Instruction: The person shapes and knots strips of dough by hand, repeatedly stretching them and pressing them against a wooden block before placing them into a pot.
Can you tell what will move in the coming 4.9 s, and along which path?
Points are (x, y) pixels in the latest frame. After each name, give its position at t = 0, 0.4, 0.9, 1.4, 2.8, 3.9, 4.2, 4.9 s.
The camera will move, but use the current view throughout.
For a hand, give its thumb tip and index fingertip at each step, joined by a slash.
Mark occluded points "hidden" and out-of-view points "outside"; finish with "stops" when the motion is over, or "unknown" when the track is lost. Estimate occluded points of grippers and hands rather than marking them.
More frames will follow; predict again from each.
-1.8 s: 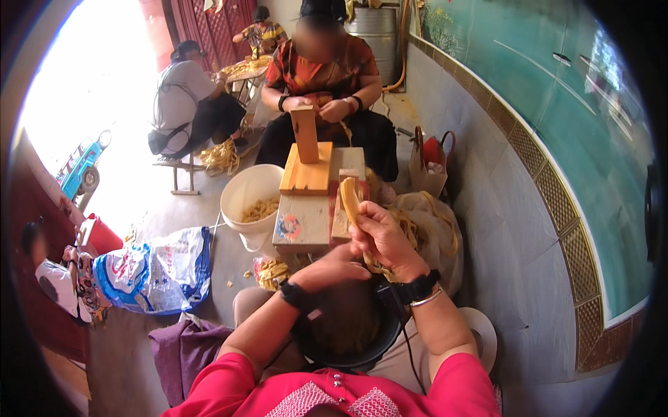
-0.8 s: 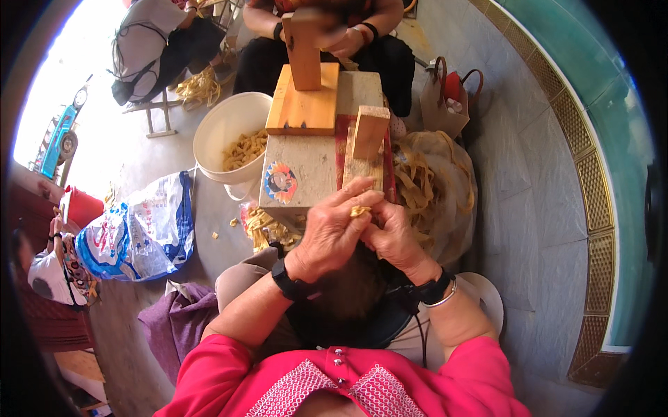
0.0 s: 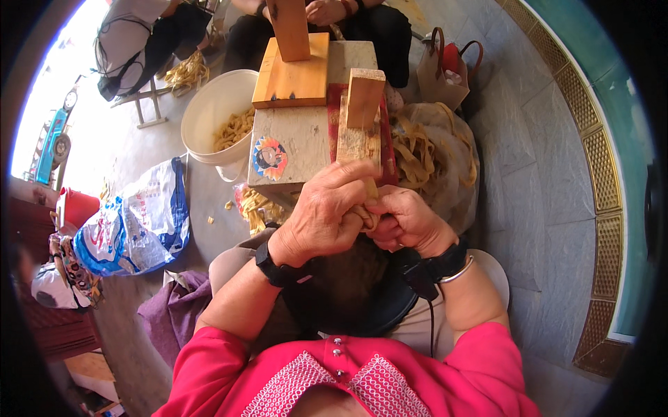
long pale yellow dough strip: (368, 206) (369, 200) (365, 188) (367, 196) (345, 178) (366, 172) (366, 206) (383, 191)
left hand: (349, 206)/(359, 201) (353, 200)/(350, 199) (373, 209)/(355, 202) (349, 189)/(337, 199) (369, 181)/(370, 192) (360, 190)/(366, 178) (350, 197)/(355, 194) (361, 184)/(357, 180)
right hand: (366, 200)/(367, 217) (364, 207)/(357, 201) (375, 186)/(367, 194) (386, 198)/(387, 205) (354, 171)/(346, 187) (361, 186)/(364, 195) (367, 190)/(377, 199) (398, 197)/(387, 195)

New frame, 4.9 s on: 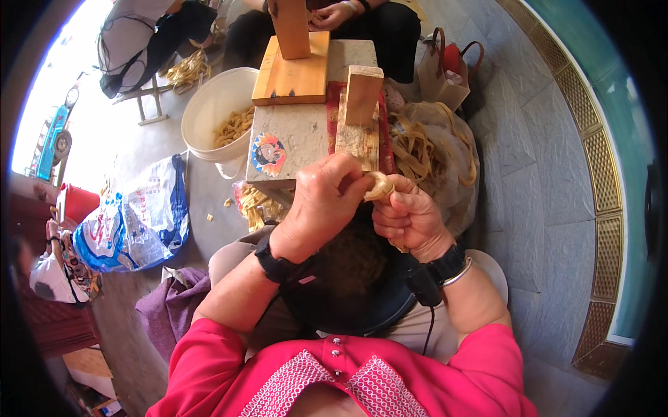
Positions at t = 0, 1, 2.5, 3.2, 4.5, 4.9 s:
long pale yellow dough strip: (379, 187) (373, 191) (324, 188) (364, 167) (373, 196) (367, 201)
left hand: (357, 180)/(353, 176) (351, 192)/(337, 200) (264, 122)/(285, 139) (341, 192)/(354, 178) (365, 191)/(350, 216) (348, 204)/(340, 196)
right hand: (394, 192)/(383, 191) (393, 192)/(393, 198) (337, 190)/(333, 211) (365, 178)/(362, 194) (378, 181)/(375, 195) (381, 197)/(383, 205)

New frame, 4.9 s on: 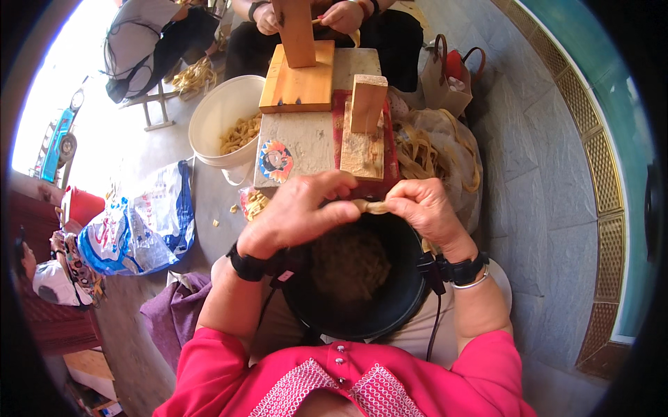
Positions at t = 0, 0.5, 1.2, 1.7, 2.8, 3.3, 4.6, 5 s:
long pale yellow dough strip: (374, 206) (370, 135) (384, 138) (338, 186) (360, 198) (367, 190) (377, 175) (388, 148)
left hand: (356, 210)/(347, 201) (351, 140)/(345, 139) (351, 178)/(338, 176) (294, 135)/(314, 153) (350, 197)/(354, 192) (349, 182)/(346, 185) (355, 182)/(350, 183) (344, 164)/(337, 159)
right hand: (387, 203)/(390, 211) (388, 134)/(395, 143) (391, 136)/(396, 149) (341, 190)/(337, 208) (362, 203)/(366, 209) (379, 186)/(371, 196) (390, 172)/(396, 185) (390, 145)/(397, 152)

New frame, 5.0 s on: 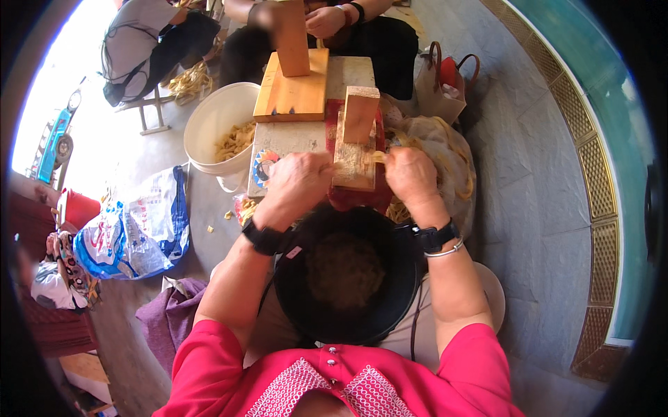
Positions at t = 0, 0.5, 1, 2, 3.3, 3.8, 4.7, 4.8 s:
long pale yellow dough strip: (380, 157) (334, 198) (345, 199) (362, 207) (360, 214) (363, 159) (401, 221) (400, 220)
left hand: (336, 174)/(329, 169) (285, 142)/(307, 162) (306, 191)/(324, 169) (343, 203)/(343, 204) (345, 210)/(336, 212) (344, 169)/(338, 166) (329, 178)/(353, 188) (306, 168)/(332, 189)
right hand: (381, 155)/(388, 161) (348, 190)/(342, 217) (357, 213)/(330, 204) (356, 214)/(354, 205) (379, 213)/(380, 220) (380, 161)/(384, 167) (341, 188)/(332, 208) (327, 206)/(325, 216)

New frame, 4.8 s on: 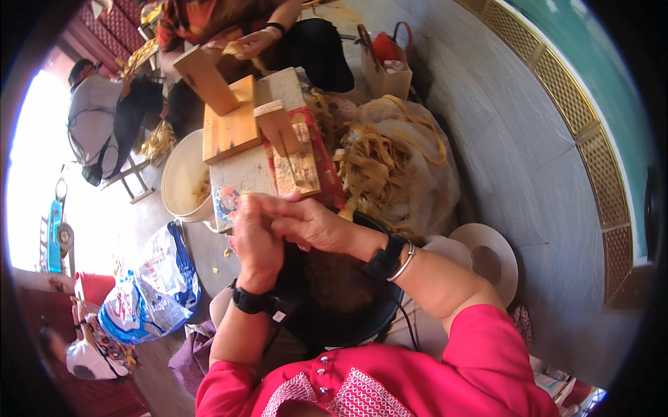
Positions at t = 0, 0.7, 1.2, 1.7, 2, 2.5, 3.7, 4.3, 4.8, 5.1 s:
long pale yellow dough strip: (348, 211) (264, 197) (209, 184) (293, 203) (303, 189) (311, 209) (313, 212) (308, 205) (302, 176) (290, 154)
left hand: (243, 194)/(273, 204) (53, 317)/(80, 334) (205, 179)/(239, 197) (289, 202)/(292, 173) (296, 214)/(302, 186) (292, 213)/(298, 210) (309, 215)/(296, 213) (278, 208)/(275, 236) (288, 187)/(282, 181) (281, 164)/(273, 161)
right hand: (271, 220)/(276, 229) (433, 89)/(436, 93) (272, 213)/(280, 232) (298, 204)/(291, 194) (299, 199)/(301, 205) (304, 213)/(304, 207) (333, 203)/(316, 198) (332, 198)/(335, 203) (315, 172)/(325, 174) (303, 149)/(309, 152)

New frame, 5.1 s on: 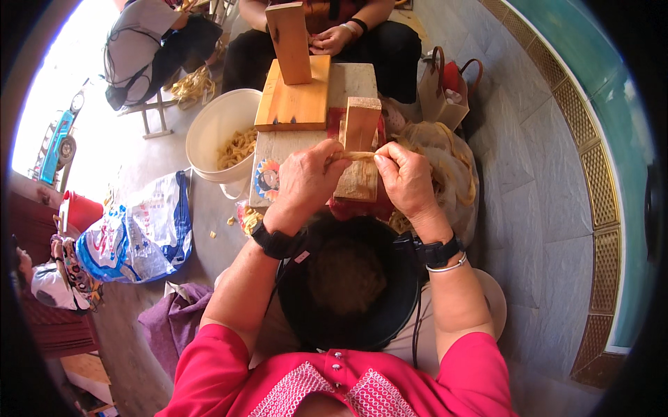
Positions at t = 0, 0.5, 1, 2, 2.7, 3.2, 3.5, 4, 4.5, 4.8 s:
long pale yellow dough strip: (361, 155) (375, 167) (332, 207) (360, 238) (359, 217) (364, 215) (365, 225) (366, 156) (347, 199) (331, 207)
left hand: (347, 161)/(339, 155) (344, 174)/(334, 167) (300, 161)/(322, 179) (343, 220)/(349, 217) (351, 218)/(344, 211) (334, 205)/(313, 237) (354, 234)/(347, 219) (346, 161)/(340, 159) (362, 202)/(362, 201) (275, 149)/(298, 164)
right hand: (377, 156)/(380, 160) (381, 160)/(388, 169) (343, 210)/(339, 228) (361, 217)/(358, 232) (375, 216)/(362, 212) (391, 213)/(389, 219) (381, 222)/(382, 228) (382, 159)/(385, 161) (357, 190)/(352, 206) (341, 213)/(336, 225)

